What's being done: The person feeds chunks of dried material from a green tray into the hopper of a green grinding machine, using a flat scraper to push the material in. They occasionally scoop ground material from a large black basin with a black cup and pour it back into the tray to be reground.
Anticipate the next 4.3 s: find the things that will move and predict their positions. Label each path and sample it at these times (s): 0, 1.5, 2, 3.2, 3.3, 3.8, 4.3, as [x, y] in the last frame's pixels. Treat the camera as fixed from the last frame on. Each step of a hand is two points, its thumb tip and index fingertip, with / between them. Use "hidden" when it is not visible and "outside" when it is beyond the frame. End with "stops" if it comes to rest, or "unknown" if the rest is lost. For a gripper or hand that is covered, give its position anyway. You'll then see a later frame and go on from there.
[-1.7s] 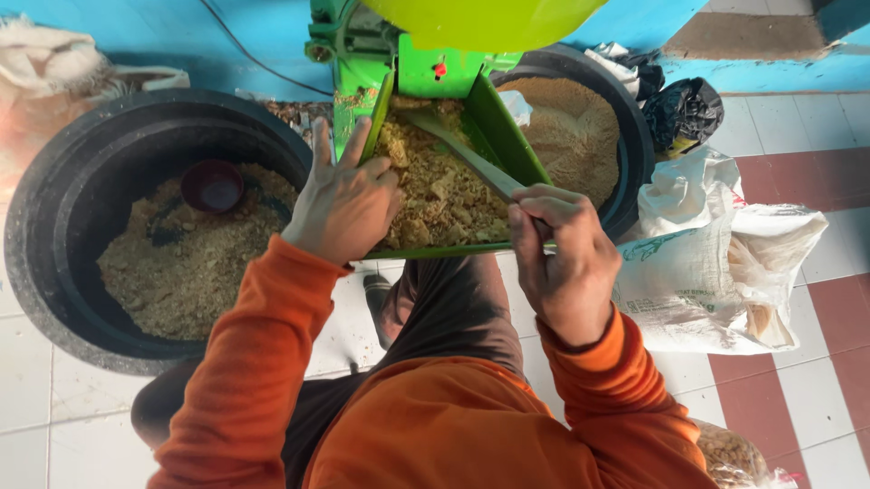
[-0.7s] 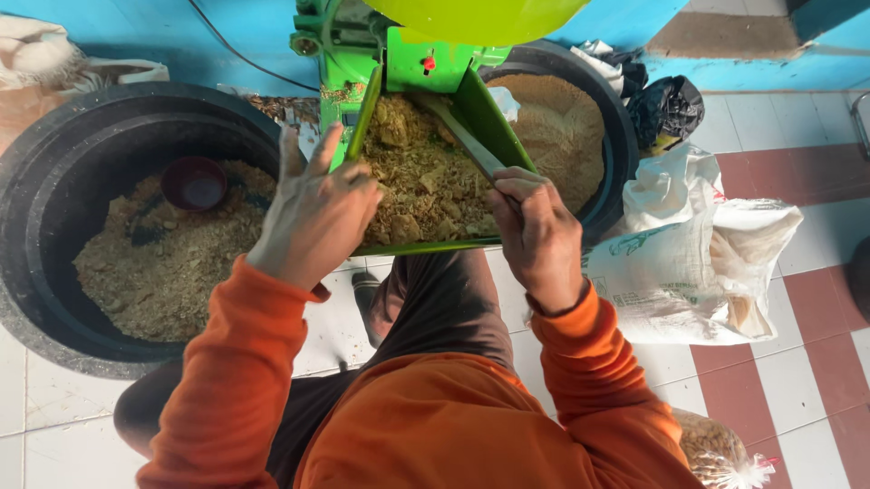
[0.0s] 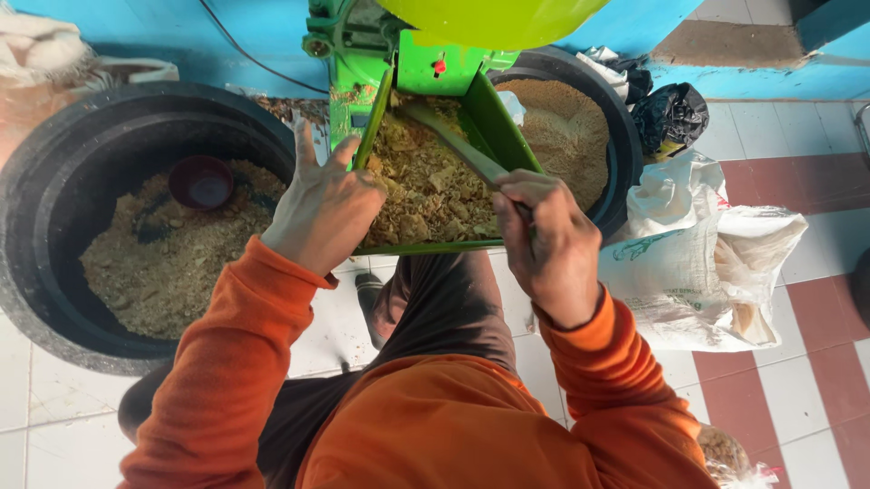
wooden spatula: [476, 159] [555, 163] [514, 170] [530, 171] [507, 158] [517, 170] [544, 188]
pile of dried tan chunks: [428, 183] [448, 175] [449, 185] [456, 177] stops
left hand: [360, 198]/[355, 210] [387, 136]/[387, 140] [387, 147]/[394, 142] [420, 198]/[402, 190] [421, 197]/[406, 184] [418, 197]/[404, 184] [427, 199]/[419, 181]
right hand: [507, 200]/[523, 196] [606, 202]/[625, 201] [542, 214]/[560, 208] [563, 214]/[579, 210] [538, 207]/[552, 204] [557, 211]/[573, 207] [595, 228]/[611, 224]

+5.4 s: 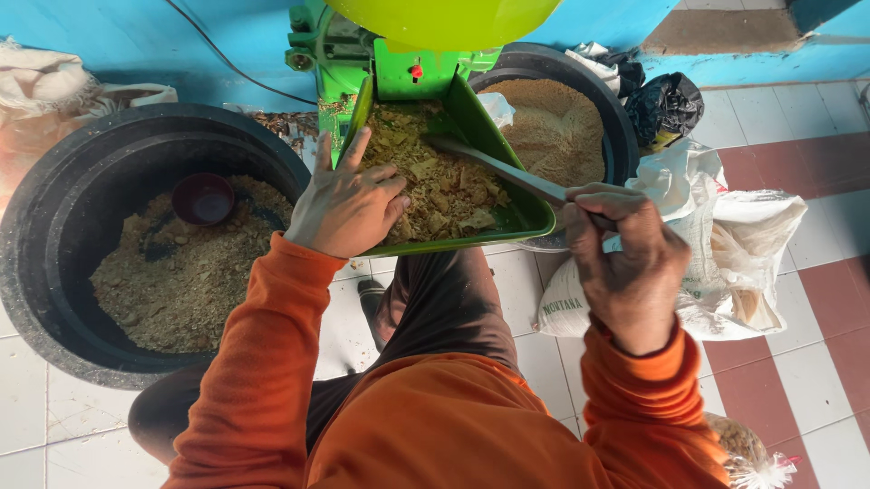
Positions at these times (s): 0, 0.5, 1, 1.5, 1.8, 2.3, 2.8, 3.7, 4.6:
wooden spatula: [521, 178] [508, 182] [445, 171] [525, 175] [485, 157] [525, 179] [448, 162] [443, 170] [429, 163]
pile of dried tan chunks: [432, 177] [430, 184] [419, 187] [428, 180] [430, 180] [436, 178] [423, 178] [419, 178] [414, 179]
left hand: [403, 203]/[398, 185] [393, 198]/[381, 192] [392, 188]/[379, 192] [388, 198]/[377, 207] [380, 194]/[374, 198] [405, 196]/[384, 180] [399, 196]/[380, 194] [393, 195]/[369, 188] [390, 195]/[365, 188]
right hand: [569, 213]/[584, 208] [567, 201]/[584, 196] [466, 215]/[477, 209] [586, 211]/[592, 202] [509, 191]/[522, 187] [585, 214]/[600, 210] [477, 204]/[491, 199] [476, 216]/[490, 212] [442, 214]/[454, 209]

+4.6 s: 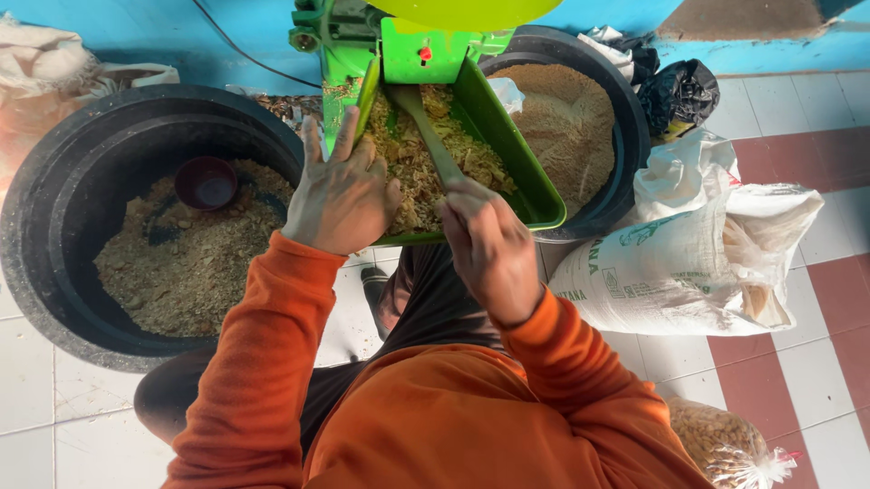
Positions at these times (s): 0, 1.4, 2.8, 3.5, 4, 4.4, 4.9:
wooden spatula: [438, 152] [500, 180] [492, 136] [549, 168] [521, 151] [507, 147] [504, 134]
pile of dried tan chunks: [421, 168] [431, 174] [431, 166] [423, 137] [406, 138] stops
left hand: [396, 184]/[371, 176] [383, 180]/[366, 176] [395, 183]/[388, 173] [417, 181]/[405, 167] [420, 218]/[413, 185] [420, 222]/[412, 191] [415, 220]/[413, 193]
right hand: [450, 205]/[463, 200] [557, 226]/[574, 215] [535, 173]/[542, 166] [615, 212]/[628, 203] [568, 183]/[586, 179] [547, 177]/[561, 171] [561, 175]/[574, 172]

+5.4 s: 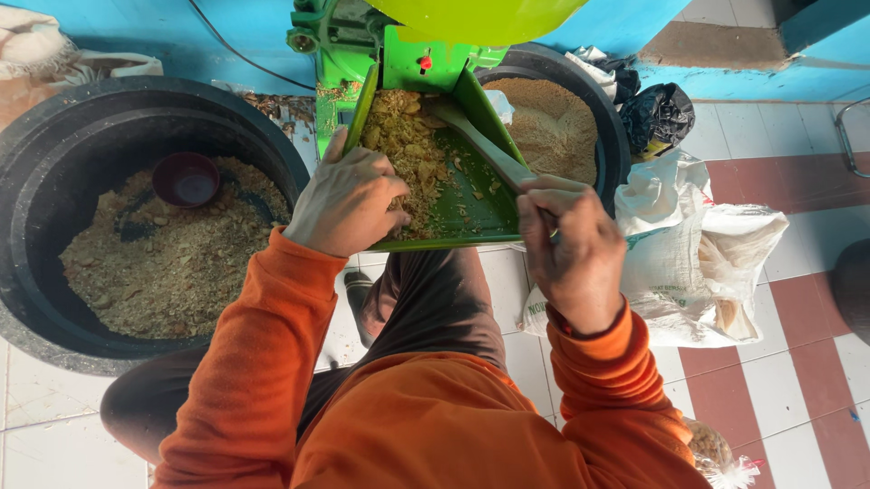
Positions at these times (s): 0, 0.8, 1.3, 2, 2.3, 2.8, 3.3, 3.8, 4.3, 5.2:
wooden spatula: [495, 155] [483, 152] [533, 180] [488, 156] [469, 159] [532, 177] [446, 160] [535, 175] [500, 165] [516, 166]
left hand: [403, 222]/[400, 200] [398, 215]/[392, 198] [397, 211]/[386, 204] [392, 200]/[384, 198] [393, 200]/[387, 199] [387, 177]/[384, 185] [390, 182]/[377, 191] [425, 191]/[396, 178] [382, 188]/[376, 194] [363, 153]/[356, 165]
right hand: [521, 197]/[535, 195] [510, 200]/[524, 194] [577, 211]/[590, 208] [520, 202]/[535, 198] [492, 210]/[505, 204] [601, 227]/[605, 218] [475, 211]/[489, 205] [595, 228]/[604, 221] [544, 201]/[563, 202] [555, 206]/[568, 204]

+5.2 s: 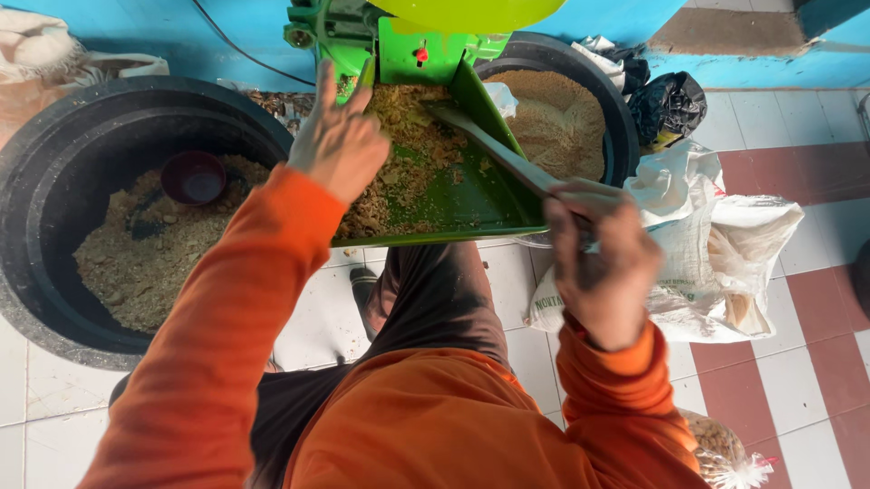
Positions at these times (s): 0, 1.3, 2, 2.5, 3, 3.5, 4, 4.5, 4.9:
wooden spatula: [510, 159] [444, 158] [475, 140] [569, 182] [547, 154] [390, 68] [323, 54] [318, 79] [315, 97]
pile of dried tan chunks: [408, 136] [398, 151] [400, 136] [405, 139] [411, 122] [408, 151] [414, 105] [412, 89] [413, 90]
left hand: [362, 148]/[355, 160] [363, 182]/[357, 185] [374, 183]/[367, 181] [382, 186]/[355, 194] [444, 171]/[423, 156] [414, 83]/[411, 88] [359, 84]/[355, 80] [362, 113]/[356, 104] [361, 132]/[357, 115]
right hand: [550, 199]/[563, 197] [474, 200]/[488, 195] [500, 195]/[516, 192] [643, 227]/[652, 215] [583, 166]/[605, 155] [466, 216]/[441, 190] [394, 179]/[372, 163] [414, 160]/[391, 130] [411, 155]/[412, 114]

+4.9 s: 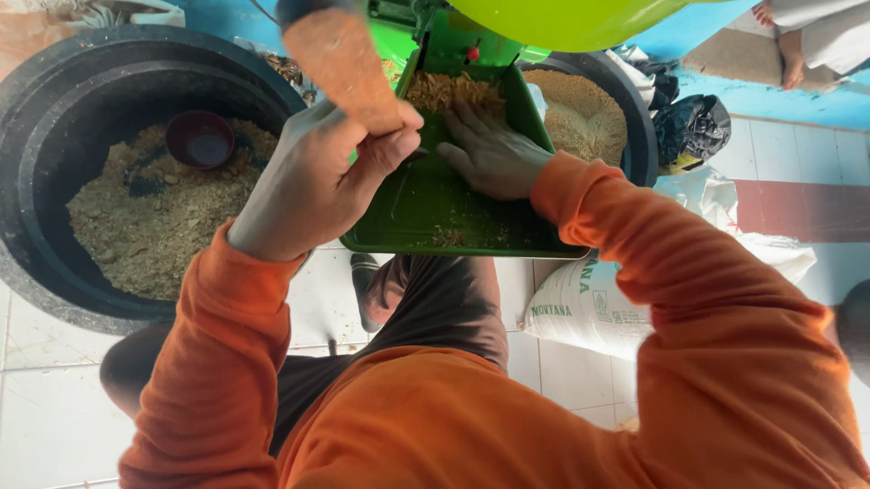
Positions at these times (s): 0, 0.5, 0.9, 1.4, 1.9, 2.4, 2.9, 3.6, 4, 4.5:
wooden spatula: [370, 102] [356, 145] [355, 187] [370, 181] [390, 196] [396, 202] [452, 159] [419, 161] [407, 157] [473, 143]
pile of dried tan chunks: [451, 92] [433, 95] [427, 92] [482, 114] stops
left hand: [411, 143]/[409, 125] [417, 165]/[410, 153] [416, 179]/[411, 166] [420, 174]/[425, 163] [434, 187]/[441, 177] [432, 193]/[439, 177] [478, 165]/[474, 152] [476, 162]/[466, 159] [467, 161]/[466, 155] [489, 141]/[484, 127]
right hand: [441, 158]/[445, 115] [455, 112]/[456, 104] [445, 106]/[448, 91] [553, 195]/[549, 185] [618, 243]/[622, 242] [566, 202]/[563, 185] [494, 162]/[486, 149] [487, 171]/[476, 160] [500, 154]/[484, 143] [515, 243]/[543, 171]

